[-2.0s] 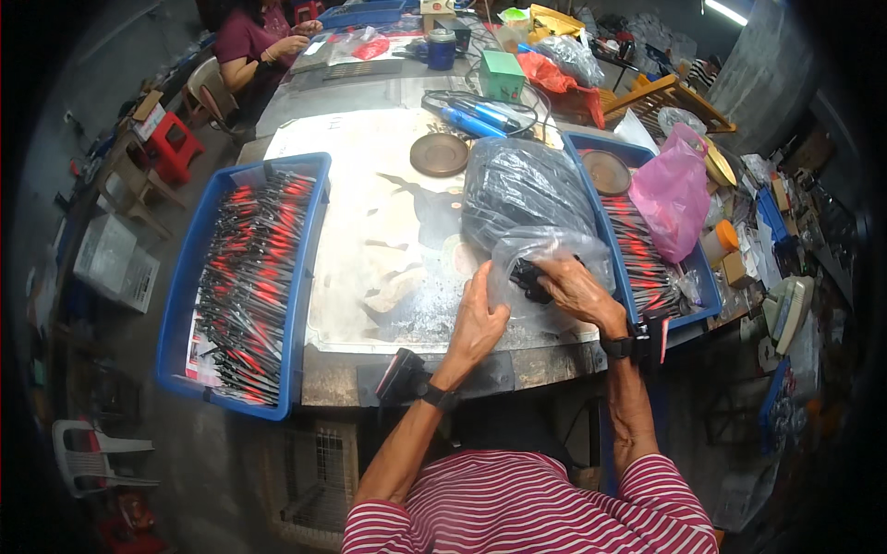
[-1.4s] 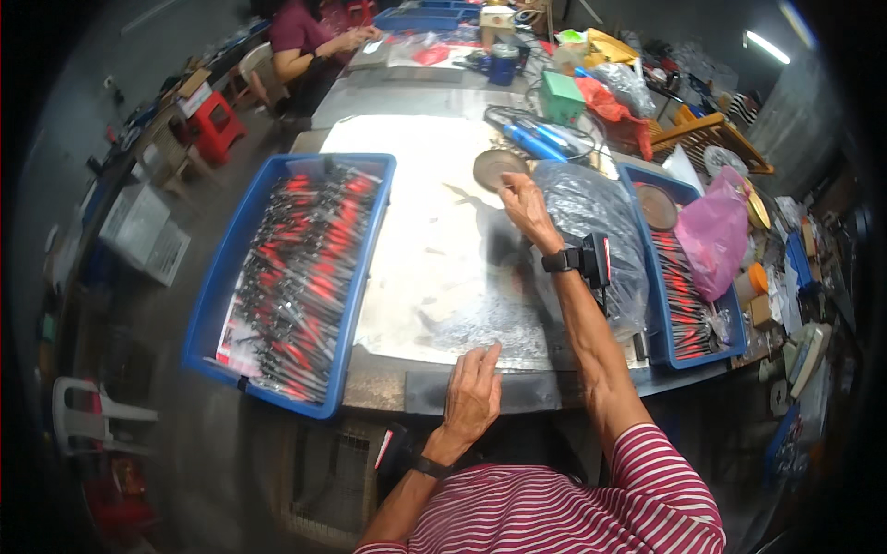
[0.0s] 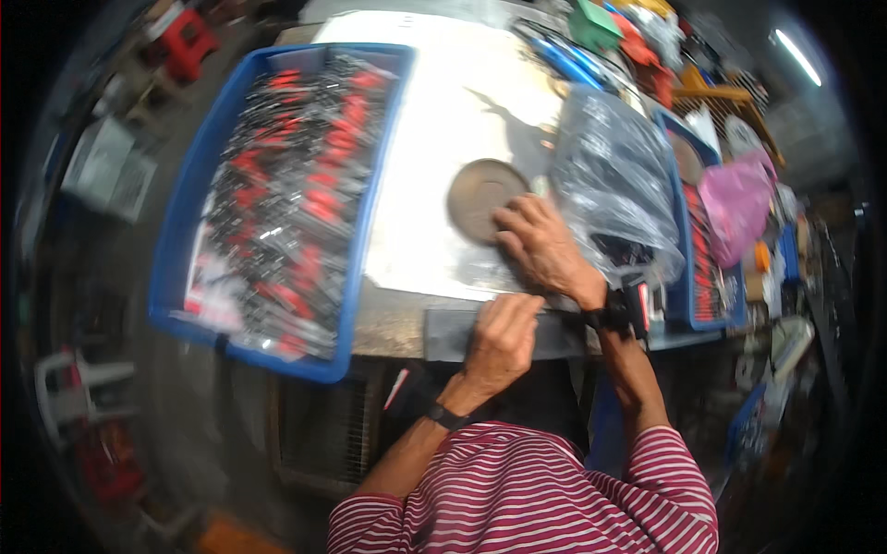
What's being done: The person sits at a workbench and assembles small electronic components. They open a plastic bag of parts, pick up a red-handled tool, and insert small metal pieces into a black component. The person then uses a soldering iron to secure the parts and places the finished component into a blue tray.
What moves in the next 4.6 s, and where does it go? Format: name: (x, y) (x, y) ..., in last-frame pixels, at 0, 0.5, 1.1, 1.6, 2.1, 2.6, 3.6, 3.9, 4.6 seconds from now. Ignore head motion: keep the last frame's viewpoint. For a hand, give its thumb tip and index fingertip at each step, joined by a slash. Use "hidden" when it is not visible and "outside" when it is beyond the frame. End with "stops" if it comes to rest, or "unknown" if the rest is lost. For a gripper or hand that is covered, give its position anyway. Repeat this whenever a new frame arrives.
round brown dish: (488, 201) (513, 242) (574, 283) (597, 298) stops
thin red and metal compass leg: hidden hidden hidden hidden hidden hidden hidden (707, 304) (611, 373)
left hand: (528, 322)/(536, 299) (501, 314)/(510, 294) (487, 300)/(493, 281) (481, 299)/(488, 283) (483, 300)/(491, 285) (480, 301)/(491, 288) (483, 302)/(493, 290) (502, 308)/(516, 286) (594, 378)/(599, 347)
right hand: (516, 239)/(505, 214) (525, 284)/(521, 269) (575, 316)/(576, 299) (634, 310)/(634, 305) (701, 293)/(699, 284) (700, 298)/(703, 291) (709, 304)/(712, 299) (708, 312)/(712, 308) (618, 382)/(615, 369)

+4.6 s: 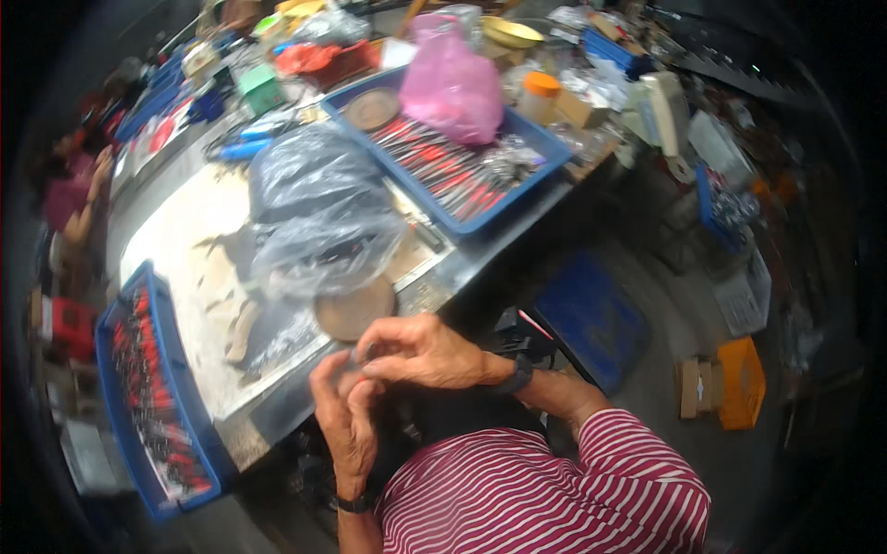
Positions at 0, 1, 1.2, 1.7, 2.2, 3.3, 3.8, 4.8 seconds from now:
thin red and metal compass leg: (355, 371) (367, 350) (371, 351) (357, 367) (339, 375) (343, 413) (351, 401) (344, 394)
metal compass body with red and black grip: hidden hidden hidden hidden hidden (351, 417) (355, 403) (349, 397)
left hand: (365, 380)/(345, 354) (185, 441)/(179, 422) (189, 440)/(184, 424) (185, 442)/(186, 426) (180, 439)/(180, 427) (314, 381)/(319, 379) (323, 374)/(328, 374) (321, 372)/(324, 371)
right hand: (372, 372)/(362, 362) (361, 336)/(360, 330) (364, 339)/(362, 333) (346, 350)/(346, 345) (330, 362)/(330, 360) (330, 400)/(315, 363) (340, 390)/(322, 354) (335, 388)/(318, 355)

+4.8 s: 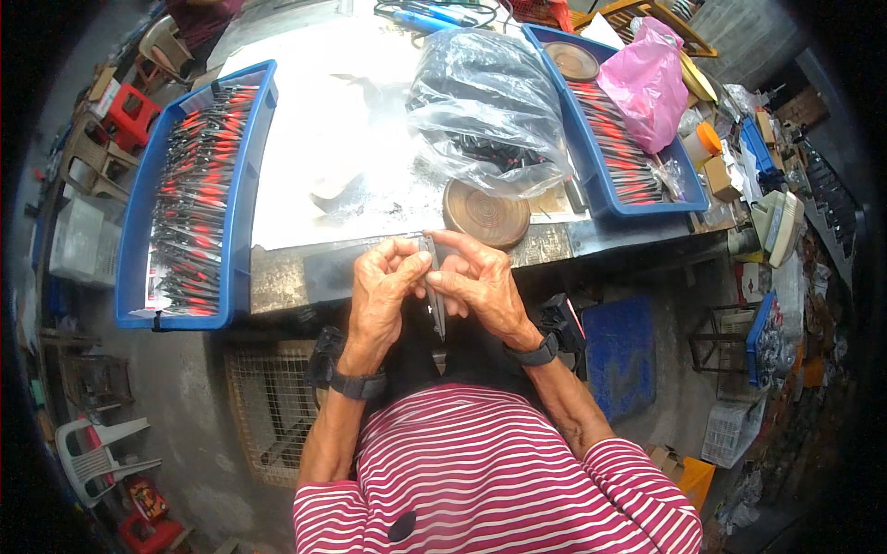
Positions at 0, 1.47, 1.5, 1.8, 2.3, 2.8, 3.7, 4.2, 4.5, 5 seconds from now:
thin red and metal compass leg: (434, 288) (451, 310) (451, 311) (456, 298) (468, 281) (463, 279) (440, 274) (451, 273) stops
metal compass body with red and black grip: (437, 294) (448, 319) (449, 320) (454, 306) (465, 286) (460, 286) (444, 269) (455, 271) stops
left hand: (426, 253)/(425, 254) (451, 276)/(449, 287) (453, 277)/(451, 287) (463, 285)/(463, 281) (452, 323)/(462, 282) (446, 330)/(455, 286) (453, 281)/(443, 255) (453, 283)/(448, 255) (456, 278)/(456, 261) (454, 271)/(450, 260)
right hand: (433, 277)/(427, 235) (464, 266)/(445, 258) (466, 266)/(448, 258) (483, 258)/(466, 250) (492, 243)/(475, 236) (485, 238)/(468, 230) (461, 258)/(450, 245) (474, 264)/(460, 250) stops

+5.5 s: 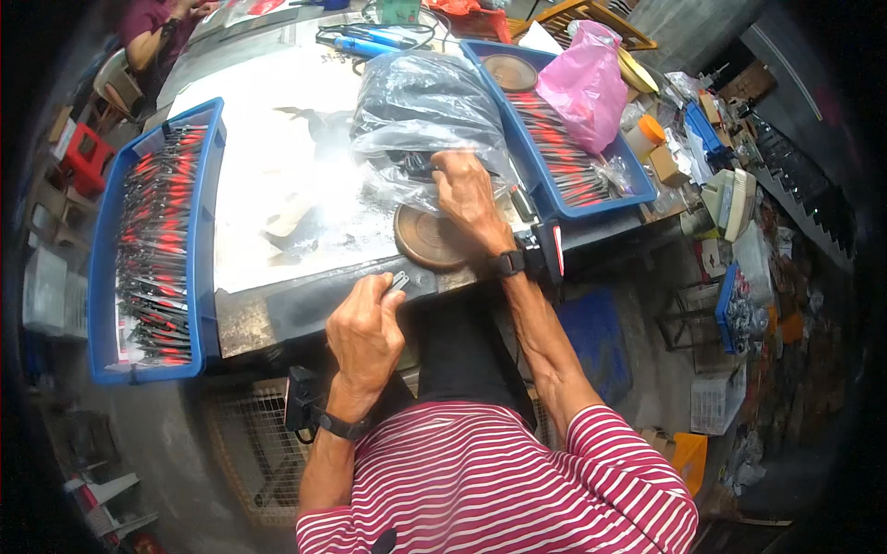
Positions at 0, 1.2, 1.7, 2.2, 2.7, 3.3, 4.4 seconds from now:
thin red and metal compass leg: (392, 288) (385, 280) (388, 287) (398, 296) (408, 321) hidden hidden
metal compass body with red and black grip: (395, 285) (387, 277) (391, 283) (400, 294) (409, 319) (423, 397) (440, 436)
small black plastic cap: hidden (422, 199) (414, 262) (421, 283) (420, 312) (433, 391) (448, 433)
left hand: (394, 294)/(388, 282) (387, 286)/(381, 272) (388, 291)/(385, 278) (397, 302)/(393, 289) (405, 323)/(402, 311) (419, 404)/(421, 386) (445, 439)/(438, 431)
right hand: (439, 173)/(437, 162) (430, 208)/(427, 192) (427, 264)/(420, 253) (431, 270)/(421, 271) (429, 298)/(419, 302) (441, 401)/(439, 386) (450, 445)/(447, 429)

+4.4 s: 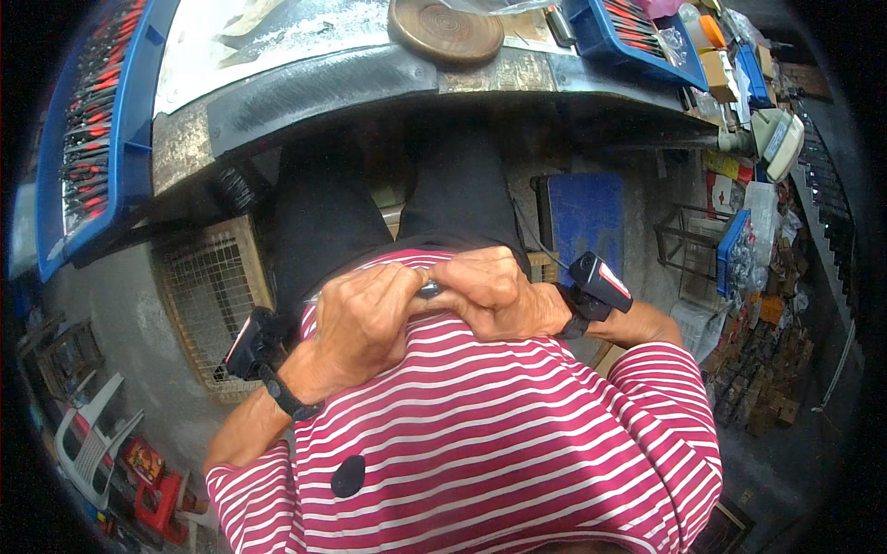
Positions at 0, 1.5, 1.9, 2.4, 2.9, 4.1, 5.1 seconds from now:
metal compass body with red and black grip: (419, 292) (366, 179) (364, 200) (376, 212) (383, 235) (388, 270) (387, 266)
small black plastic cap: (430, 289) (378, 178) (377, 197) (388, 209) (393, 234) (397, 268) (397, 263)
left hand: (424, 298)/(416, 285) (352, 189)/(355, 167) (365, 210)/(363, 183) (384, 222)/(376, 200) (387, 245)/(379, 226) (396, 272)/(384, 265) (391, 266)/(383, 261)
right hand: (430, 306)/(429, 283) (388, 194)/(376, 152) (387, 214)/(376, 178) (397, 228)/(395, 204) (400, 250)/(402, 230) (400, 279)/(402, 266) (401, 274)/(399, 260)

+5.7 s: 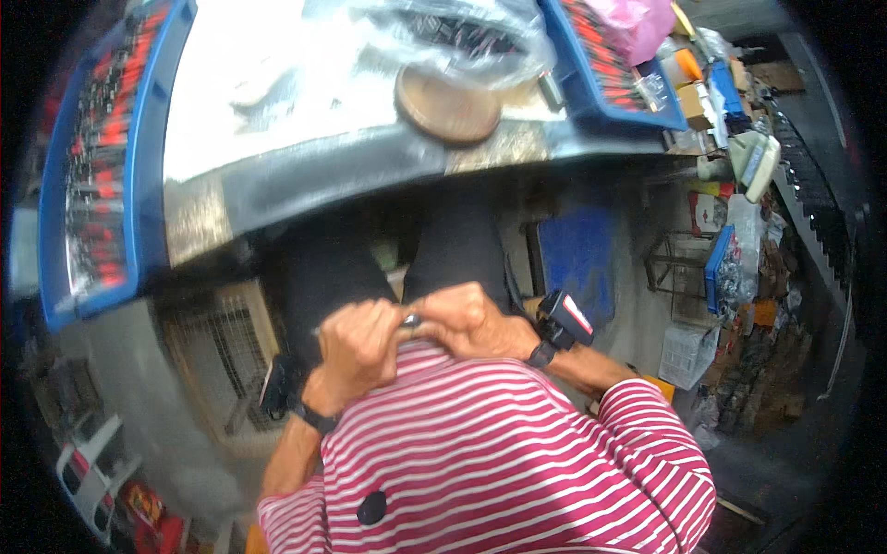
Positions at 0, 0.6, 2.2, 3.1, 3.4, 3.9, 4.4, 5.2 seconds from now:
thin red and metal compass leg: hidden (388, 248) (294, 129) (287, 133) (285, 130) (274, 129) (264, 126) (305, 114)
metal compass body with red and black grip: (402, 324) (388, 248) (294, 129) (287, 133) (285, 130) (274, 129) (264, 126) (305, 114)
small black plastic cap: (412, 321) (413, 238) (315, 119) (309, 121) (306, 118) (293, 117) (284, 116) (341, 85)
small clear bag of metal pieces: (653, 91) (653, 91) (622, 88) (653, 90) (692, 93) (656, 151) (557, 131) (530, 136)
left hand: (408, 324)/(398, 319) (375, 255)/(369, 241) (285, 149)/(283, 132) (278, 150)/(274, 135) (273, 147)/(269, 132) (265, 144)/(261, 127) (258, 142)/(249, 106) (475, 166)/(496, 134)
right hand: (416, 334)/(410, 312) (448, 248)/(442, 225) (634, 94)/(635, 82) (672, 88)/(669, 90) (716, 107)/(717, 99) (676, 161)/(670, 144) (558, 140)/(552, 124) (551, 143)/(546, 132)

